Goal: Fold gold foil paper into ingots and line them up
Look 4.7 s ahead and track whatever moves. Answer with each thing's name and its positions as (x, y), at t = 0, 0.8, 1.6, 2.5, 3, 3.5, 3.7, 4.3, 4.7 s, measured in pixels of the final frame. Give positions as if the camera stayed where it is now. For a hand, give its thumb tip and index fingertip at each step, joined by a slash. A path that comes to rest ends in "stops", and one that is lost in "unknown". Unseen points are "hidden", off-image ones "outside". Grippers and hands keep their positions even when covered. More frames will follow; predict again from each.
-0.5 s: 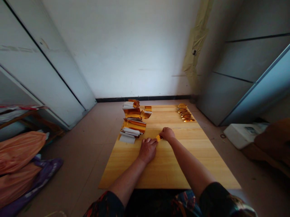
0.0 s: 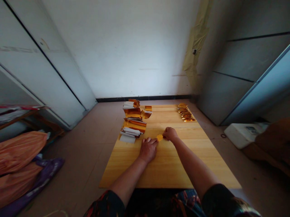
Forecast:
left hand: (155, 146)/(159, 143) (155, 147)/(159, 145) (155, 148)/(158, 148) (156, 141)/(157, 139) (156, 140)/(157, 139) (156, 140)/(157, 140) (156, 140)/(157, 139) (155, 141)/(157, 138) (154, 142)/(157, 139)
right hand: (165, 136)/(164, 136) (160, 137)/(157, 138) (159, 136)/(158, 135) (163, 138)/(161, 138) (163, 138)/(161, 139) (163, 139)/(161, 139) stops

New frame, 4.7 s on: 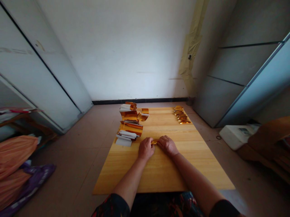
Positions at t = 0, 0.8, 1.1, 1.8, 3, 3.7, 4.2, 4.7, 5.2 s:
folded gold foil ingot: (155, 142) (155, 141) (155, 141) (156, 141) (158, 142) (157, 141) (160, 139) (162, 139) (164, 136)
left hand: (151, 145)/(153, 141) (152, 143)/(154, 138) (152, 143)/(155, 138) (152, 142)/(155, 137) (155, 141)/(156, 140) (155, 141)/(157, 140) (156, 139)/(157, 138) (157, 140)/(159, 136) (161, 140)/(160, 133)
right hand: (157, 142)/(158, 144) (159, 142)/(159, 144) (159, 142)/(158, 143) (162, 140)/(161, 142) (161, 140)/(161, 142) (161, 140)/(160, 141) (163, 139)/(161, 138) (169, 140)/(168, 137) (170, 137)/(169, 137)

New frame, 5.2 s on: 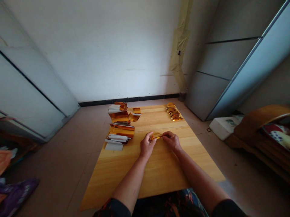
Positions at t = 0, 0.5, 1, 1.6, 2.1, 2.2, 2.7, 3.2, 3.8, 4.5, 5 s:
folded gold foil ingot: (157, 136) (180, 123) (179, 122) stops
gold foil sheet with white back: hidden hidden hidden hidden hidden hidden hidden hidden (124, 139) (137, 134) (151, 141)
left hand: (155, 139)/(153, 133) (152, 145)/(153, 139) (152, 146)/(154, 141) (152, 147)/(154, 141) (144, 140)/(146, 139) (137, 138)/(138, 137) (129, 137)/(131, 139) (127, 137)/(129, 137) (123, 131)/(124, 134) (128, 127)/(126, 124) (146, 142)/(141, 137)
right hand: (164, 136)/(163, 136) (186, 124)/(186, 124) (184, 123)/(184, 122) (185, 121)/(185, 121) (160, 138)/(157, 137) (156, 140)/(153, 141) (156, 140)/(155, 143) (156, 140)/(155, 143) (156, 140)/(155, 143) (152, 145)/(151, 147) (159, 133)/(161, 128)

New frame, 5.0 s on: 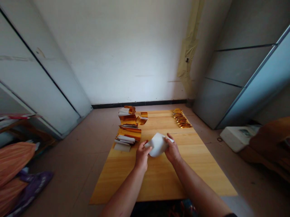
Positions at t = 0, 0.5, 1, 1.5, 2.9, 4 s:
gold foil sheet with white back: (157, 145) (158, 150) (158, 153) (159, 153) (158, 145) (158, 144)
left hand: (152, 146)/(148, 140) (151, 154)/(151, 144) (148, 161)/(155, 150) (152, 155)/(157, 153) (155, 147)/(156, 143) (154, 144)/(154, 144)
right hand: (165, 137)/(167, 133) (162, 139)/(161, 133) (157, 142)/(157, 141) (157, 142)/(156, 141) (162, 140)/(161, 142) (162, 138)/(162, 140)

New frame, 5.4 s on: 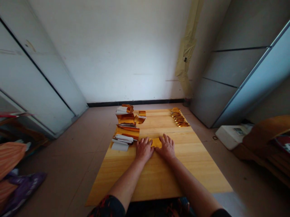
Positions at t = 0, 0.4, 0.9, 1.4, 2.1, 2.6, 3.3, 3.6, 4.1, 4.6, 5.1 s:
left hand: (153, 147)/(153, 141) (153, 147)/(153, 141) (150, 148)/(153, 141) (149, 147)/(152, 141) (146, 146)/(150, 139) (151, 147)/(154, 144) (153, 150)/(155, 145) (153, 148)/(155, 145) (152, 145)/(154, 145) (150, 140)/(150, 135) (149, 140)/(151, 136)
right hand: (156, 147)/(159, 137) (163, 148)/(162, 137) (171, 147)/(166, 136) (153, 151)/(154, 141) (156, 152)/(157, 141) (160, 145)/(157, 142) (160, 145)/(156, 140) (162, 148)/(160, 142) (160, 144)/(158, 145) (160, 139)/(159, 139) (159, 138)/(159, 138)

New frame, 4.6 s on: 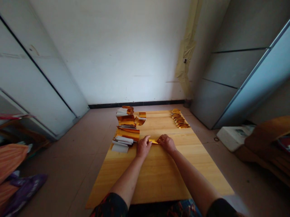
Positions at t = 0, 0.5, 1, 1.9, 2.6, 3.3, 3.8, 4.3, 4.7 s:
left hand: (150, 142)/(151, 137) (150, 142)/(151, 137) (150, 142)/(151, 140) (151, 142)/(151, 143) (151, 146)/(154, 147) (151, 146)/(154, 146) (150, 147)/(154, 146) (148, 148)/(150, 147) (149, 143)/(149, 140)
right hand: (160, 140)/(159, 140) (160, 140)/(160, 140) (160, 139)/(160, 139) (161, 138)/(161, 138) (159, 141)/(159, 142) (163, 144)/(161, 142) (163, 142)/(159, 140) (156, 146)/(154, 147) (158, 146)/(154, 144)

